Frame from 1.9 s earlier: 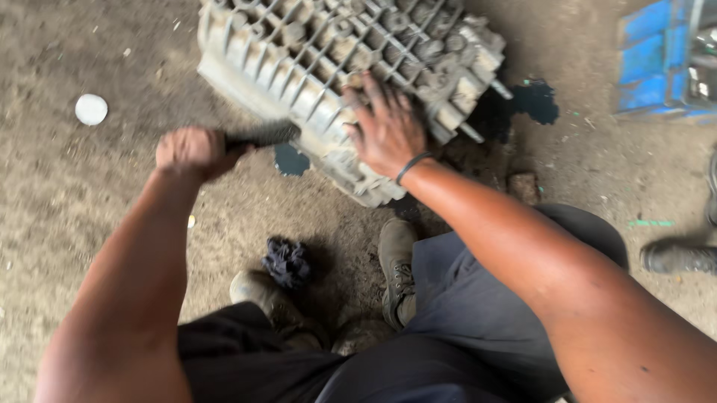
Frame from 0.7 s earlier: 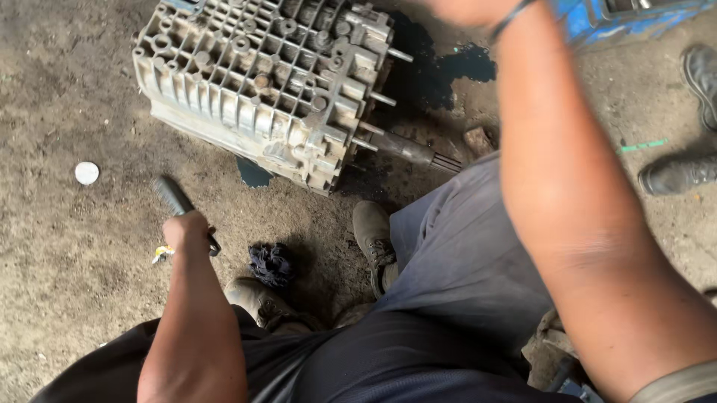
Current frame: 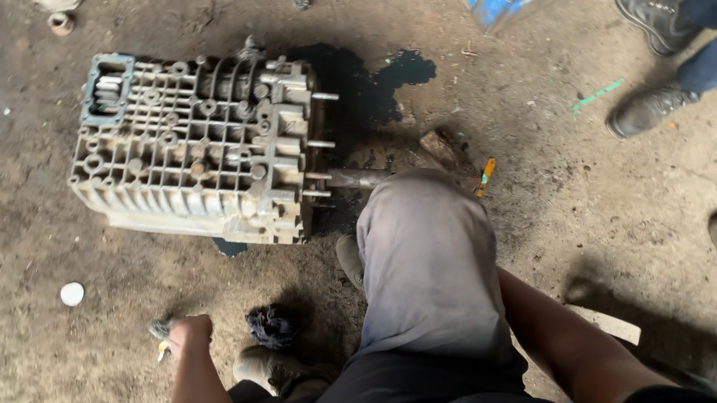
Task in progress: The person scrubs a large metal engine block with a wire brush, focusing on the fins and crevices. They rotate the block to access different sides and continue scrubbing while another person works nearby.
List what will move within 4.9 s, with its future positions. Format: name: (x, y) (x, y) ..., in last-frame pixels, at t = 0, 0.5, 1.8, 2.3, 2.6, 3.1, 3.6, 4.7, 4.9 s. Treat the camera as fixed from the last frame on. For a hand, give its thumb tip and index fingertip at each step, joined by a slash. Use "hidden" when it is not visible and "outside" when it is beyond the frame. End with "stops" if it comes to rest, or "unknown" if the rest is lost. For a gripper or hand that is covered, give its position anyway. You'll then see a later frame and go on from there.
ribbed metal engine block: (196, 151) (196, 151) (196, 151) (196, 151) (162, 150) (169, 122) (173, 144) (124, 57) (113, 59)
left hand: (203, 323)/(193, 331) (285, 307)/(268, 295) (233, 192)/(225, 191) (138, 178)/(134, 178) (90, 151)/(84, 158) (133, 121)/(121, 120) (104, 143)/(93, 155) (95, 148)/(70, 148) (88, 146)/(51, 145)
right hand: (422, 210)/(419, 212) (421, 211)/(420, 212) (400, 96)/(408, 63) (353, 54)/(373, 45) (354, 112)/(370, 109) (270, 95)/(281, 85) (356, 84)/(377, 80) (347, 117)/(360, 118) (340, 115)/(354, 116)

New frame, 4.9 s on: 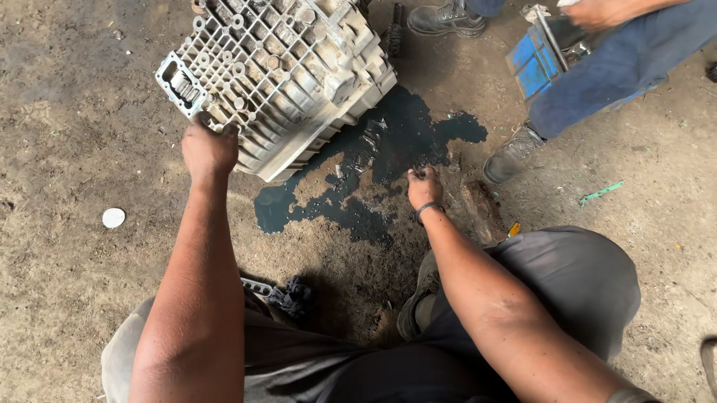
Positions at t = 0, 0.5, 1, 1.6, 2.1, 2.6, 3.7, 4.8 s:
ribbed metal engine block: (277, 76) (276, 94) (272, 101) stops
dark blue rag: (292, 297) (292, 297) (292, 297) (292, 297) (292, 297) (292, 297) (242, 239) (154, 296)
wooden block: (483, 210) (483, 210) (474, 225) (420, 172) hidden hidden hidden hidden
left hand: (233, 127)/(203, 117) (221, 134)/(199, 126) (206, 195)/(179, 180) (209, 215)/(185, 199) (180, 266)/(154, 249) (206, 267)/(183, 254) (225, 204)/(226, 206) (166, 266)/(160, 270)
right hand: (410, 171)/(419, 176) (495, 101)/(515, 95) (471, 247)/(496, 242) (416, 206)/(429, 198) (346, 160)/(358, 143) (349, 203)/(350, 207) (244, 171)/(237, 121) (297, 29)/(285, 56)

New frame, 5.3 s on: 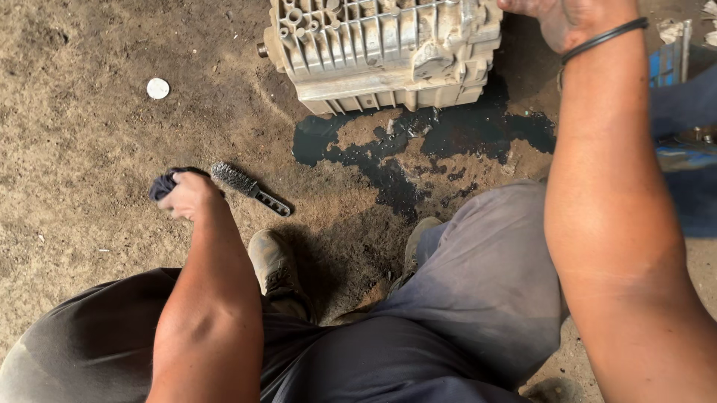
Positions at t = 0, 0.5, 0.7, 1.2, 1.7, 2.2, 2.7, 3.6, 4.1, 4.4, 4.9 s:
wire brush: (251, 189) (242, 194) (244, 189) (254, 181) (264, 150) (402, 37) (448, 43) (429, 21) (425, 40) stops
left hand: (182, 177)/(169, 202) (294, 204)/(282, 209) (294, 202)/(281, 205) (289, 190)/(285, 201) (299, 140)/(289, 147) (417, 124)/(411, 107) (318, 89)/(306, 73) (303, 78)/(279, 14) (285, 78)/(281, 23) (285, 69)/(280, 23) (290, 70)/(286, 29)

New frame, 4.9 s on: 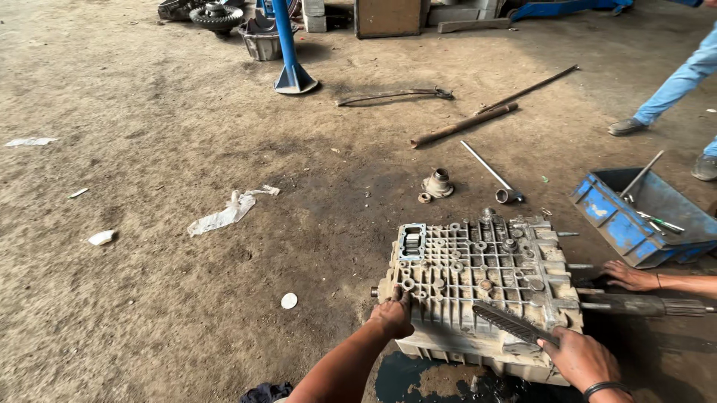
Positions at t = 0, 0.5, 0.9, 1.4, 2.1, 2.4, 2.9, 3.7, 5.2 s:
wire brush: (520, 327) (519, 327) (523, 329) (489, 358) (555, 335) (529, 325) (527, 325) (531, 315) (550, 320)
left hand: (402, 320)/(405, 291) (403, 320)/(402, 304) (407, 328)/(405, 289) (399, 332)/(400, 288) (398, 334)/(400, 287) (396, 332)/(399, 285) (393, 330)/(394, 284) (393, 321)/(398, 278) (404, 329)/(405, 288)
right hand: (542, 342)/(555, 338) (542, 342)/(557, 334) (549, 344)/(566, 342) (525, 354)/(550, 356) (579, 343)/(613, 355) (556, 335)/(588, 341) (555, 334)/(583, 336) (562, 326)/(586, 331) (572, 330)/(609, 342)

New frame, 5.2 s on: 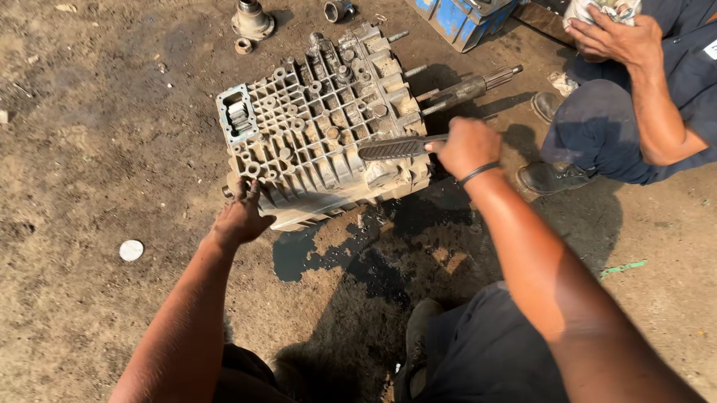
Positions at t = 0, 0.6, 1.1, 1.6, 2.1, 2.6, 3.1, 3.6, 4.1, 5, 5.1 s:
wire brush: (403, 147) (383, 155) (355, 187) (360, 188) (362, 179) (358, 160) (357, 148) (352, 135) (358, 134) (361, 129) (364, 159)
right hand: (423, 148)/(454, 144) (411, 167)/(431, 175) (356, 210)/(363, 213) (359, 203)/(365, 207) (361, 203)/(365, 203) (361, 191)/(366, 194) (361, 184)/(364, 200) (359, 172)/(365, 191) (364, 173)/(370, 189) (368, 168)/(367, 189) (373, 189)/(378, 210)

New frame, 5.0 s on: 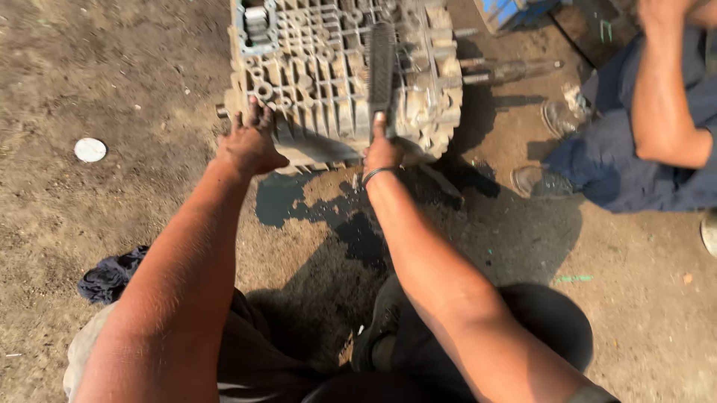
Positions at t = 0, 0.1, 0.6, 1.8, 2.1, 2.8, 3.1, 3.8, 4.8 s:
wire brush: (382, 76) (377, 111) (373, 138) (319, 172) (425, 164) (420, 163) (325, 155) (424, 170) (446, 163)
right hand: (381, 122)/(371, 144) (380, 146)/(378, 169) (379, 163)/(373, 185) (359, 174)/(361, 177) (434, 171)/(465, 165) (430, 170)/(464, 170) (360, 169)/(378, 172) (450, 174)/(472, 183) (457, 162)/(482, 166)

